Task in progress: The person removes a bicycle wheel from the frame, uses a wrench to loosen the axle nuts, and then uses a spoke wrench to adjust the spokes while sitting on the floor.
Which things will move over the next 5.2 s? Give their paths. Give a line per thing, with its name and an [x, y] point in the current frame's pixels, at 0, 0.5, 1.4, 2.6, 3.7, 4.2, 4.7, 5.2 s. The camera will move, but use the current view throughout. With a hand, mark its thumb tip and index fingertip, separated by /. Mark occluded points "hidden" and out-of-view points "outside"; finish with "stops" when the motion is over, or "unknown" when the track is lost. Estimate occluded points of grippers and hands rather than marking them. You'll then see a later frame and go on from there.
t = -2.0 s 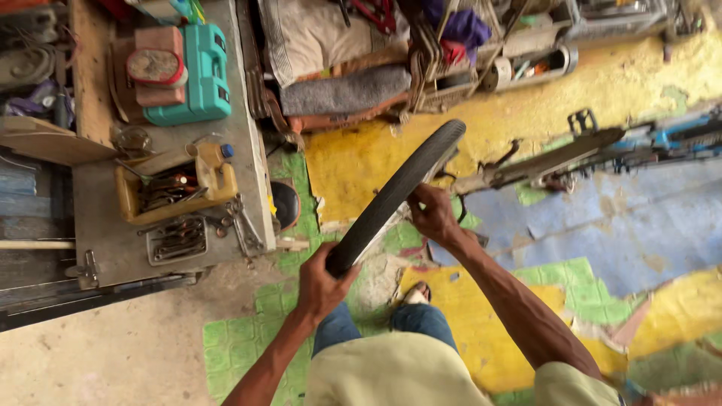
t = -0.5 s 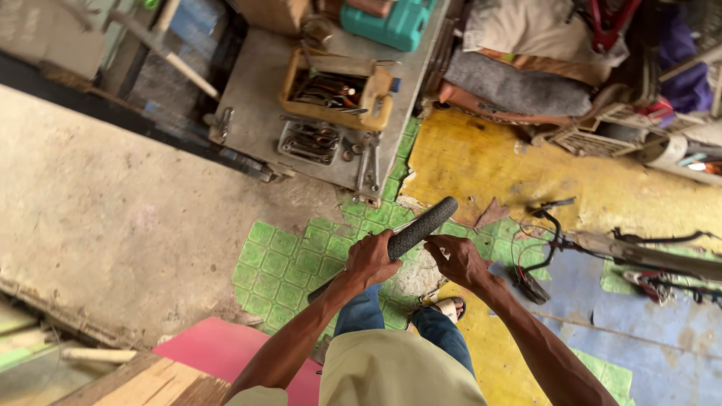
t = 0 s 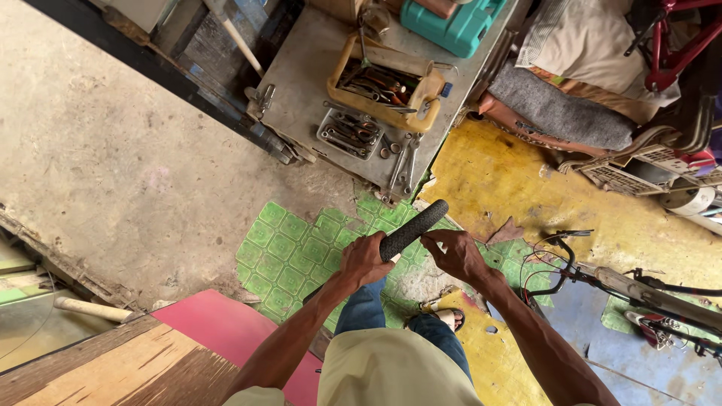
bicycle wheel: [378, 253] [353, 253] [325, 232] [297, 202] [280, 215] [261, 201] [267, 197] [285, 198]
white oval parts container: outside outside outside outside hidden [287, 105] [299, 113] [302, 111]
red-rimmed oval lid: outside outside outside outside hidden [287, 104] [303, 110] [310, 107]
left hand: [393, 263]/[383, 243] [363, 262]/[351, 238] [304, 265]/[295, 246] [274, 229]/[264, 212] [270, 210]/[255, 211] [251, 187]/[240, 194] [260, 179]/[247, 185] [278, 180]/[263, 185]
right hand: [423, 241]/[423, 237] [403, 225]/[402, 221] [395, 185]/[402, 182] [414, 136]/[418, 143] unknown

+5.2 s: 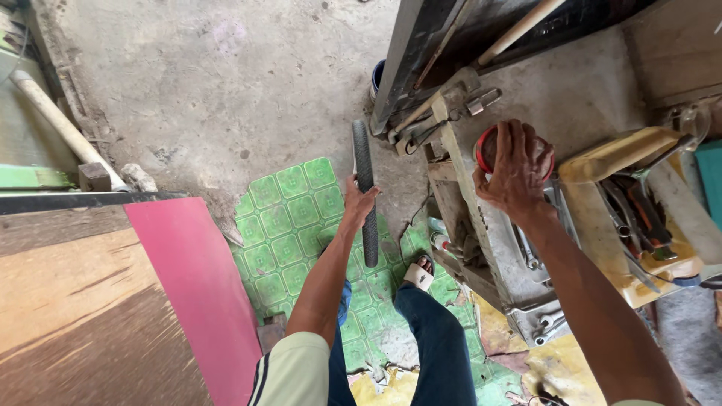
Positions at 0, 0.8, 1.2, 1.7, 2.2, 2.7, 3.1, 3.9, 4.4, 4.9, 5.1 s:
bicycle wheel: [364, 192] [398, 182] stops
red-rimmed oval lid: [513, 155] [512, 154] [508, 154] [502, 149] [559, 100] [548, 118] stops
pair of metal tire levers: hidden hidden hidden hidden hidden hidden hidden [598, 254] [680, 256] [655, 257] [547, 207]
small metal valve tool: hidden hidden hidden hidden hidden hidden hidden [563, 204] [583, 212] hidden hidden
left hand: [383, 179]/[359, 167] [423, 164]/[398, 142] [478, 187]/[480, 127] [490, 172]/[494, 115] [492, 177]/[494, 125] [501, 150]/[499, 141] [504, 155]/[505, 146] [559, 198]/[559, 199] [588, 210]/[588, 212] [643, 213]/[632, 221] [539, 183]/[543, 198]
right hand: [479, 170]/[503, 121] [478, 174]/[506, 121] [480, 179]/[501, 118] [484, 181]/[494, 120] [526, 130]/[561, 65] [561, 135]/[570, 107] [648, 200]/[649, 200] [609, 273]/[608, 261] outside [706, 284]/[706, 272] [587, 199]/[594, 180]

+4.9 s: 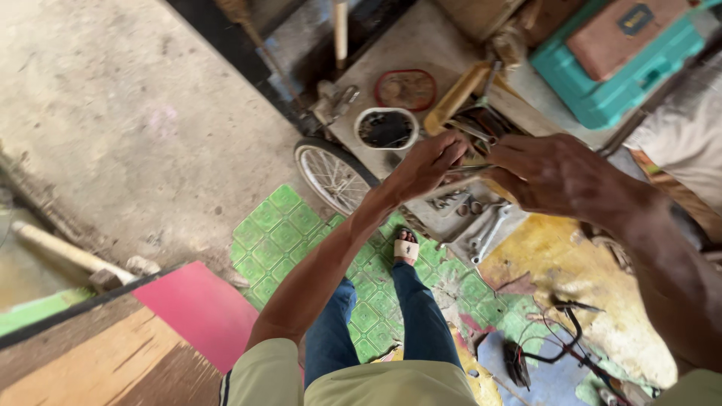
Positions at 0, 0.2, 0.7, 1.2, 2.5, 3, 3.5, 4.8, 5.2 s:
bicycle wheel: [340, 180] [340, 180] [338, 183] [347, 181] [271, 169] [220, 120] [196, 85] [157, 111] [170, 122]
pair of metal tire levers: [472, 169] [392, 166] [264, 177] [239, 205] [177, 199] [112, 149] [61, 45] [87, 29] [122, 58]
left hand: [457, 141]/[462, 148] [389, 149]/[401, 157] [260, 181]/[271, 182] [236, 210]/[249, 213] [175, 208]/[188, 205] [114, 159]/[130, 160] [72, 50]/[85, 61] [94, 28]/[99, 39] [124, 56]/[127, 64]
right hand: [492, 176]/[495, 167] [404, 151]/[405, 136] [328, 170]/[329, 153] [335, 177]/[344, 144] [239, 162]/[247, 150] [178, 104]/[197, 94] [127, 51]/[157, 34] [114, 71]/[140, 77] [138, 80]/[155, 88]

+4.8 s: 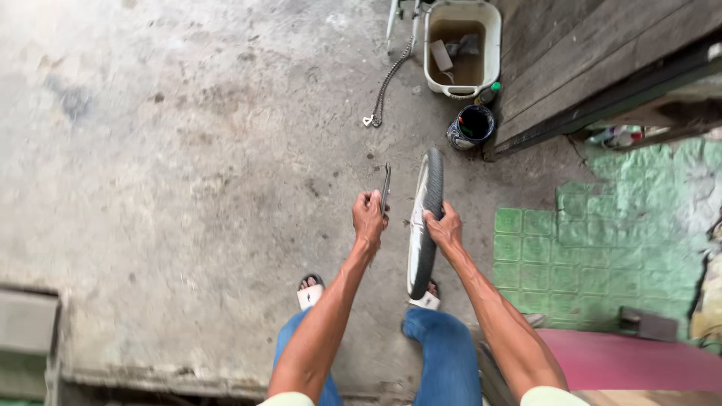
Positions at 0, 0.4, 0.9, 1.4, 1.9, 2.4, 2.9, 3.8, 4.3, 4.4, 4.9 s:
bicycle wheel: [424, 223] [413, 230] [382, 212] [372, 209] stops
pair of metal tire levers: [386, 189] [384, 201] [359, 188] [338, 193] [362, 197] [417, 220] [437, 241] [425, 237] stops
left hand: [377, 188]/[380, 196] [377, 200]/[378, 206] [355, 186]/[357, 191] [335, 177]/[340, 184] [362, 177]/[364, 178] [412, 213]/[415, 211] [404, 250]/[401, 239] [332, 193]/[337, 186] [331, 207]/[335, 204] [331, 208]/[335, 206] [332, 215]/[334, 212]
right hand: [422, 207]/[433, 196] [401, 209]/[413, 205] [357, 171]/[359, 180] [324, 174]/[335, 172] [352, 183]/[351, 185] [407, 202]/[415, 214] [426, 228]/[435, 234] [378, 196]/[381, 197] [342, 204]/[341, 198] [340, 206]/[338, 199] [334, 214]/[335, 206]

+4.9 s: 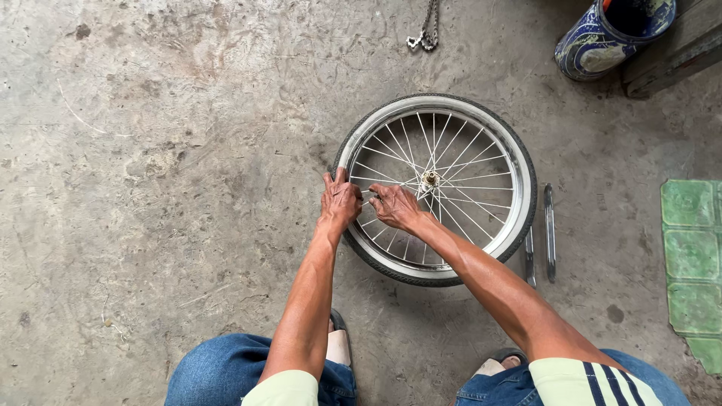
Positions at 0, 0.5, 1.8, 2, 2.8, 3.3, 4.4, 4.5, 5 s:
small metal valve tool: [371, 194] [365, 207] stops
left hand: [357, 204]/[360, 199] [361, 211]/[364, 204] [362, 215]/[365, 207] [361, 218]/[365, 209] [360, 218]/[363, 208] [359, 216]/[363, 209] [356, 222]/[364, 213] [356, 221]/[364, 210] [359, 217]/[364, 212]
right hand: [363, 195]/[362, 181] [360, 212]/[355, 196] [359, 212]/[355, 203] [361, 216]/[356, 204] [355, 208]/[353, 198] [357, 212]/[356, 199] [360, 209]/[364, 212] [356, 210]/[362, 210] [351, 212]/[362, 207]

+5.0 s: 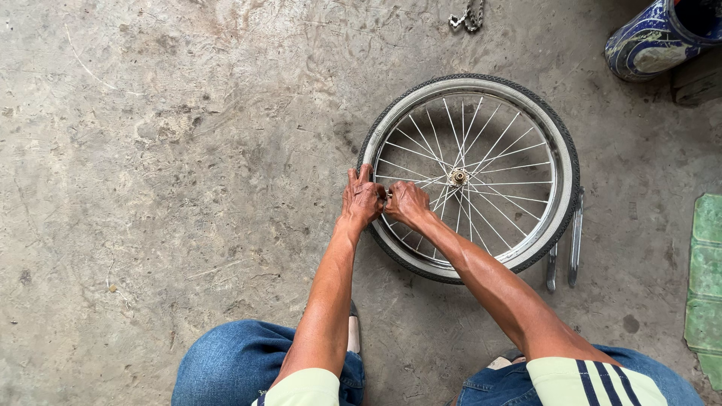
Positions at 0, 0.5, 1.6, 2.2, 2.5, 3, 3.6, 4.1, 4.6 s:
left hand: [380, 203]/[385, 198] [379, 203]/[384, 196] [385, 203]/[386, 200] [386, 203]/[387, 200] [387, 204]/[388, 199] [382, 180]/[361, 158] [390, 170]/[356, 160] [398, 165]/[364, 151] [398, 190]/[396, 171]
right hand: [375, 197]/[385, 192] [374, 200]/[387, 189] [379, 199]/[391, 194] [372, 202]/[388, 183] [384, 194]/[394, 185] [479, 119]/[479, 128] [578, 228]/[589, 225] [516, 156]/[507, 151] [412, 183]/[405, 178]

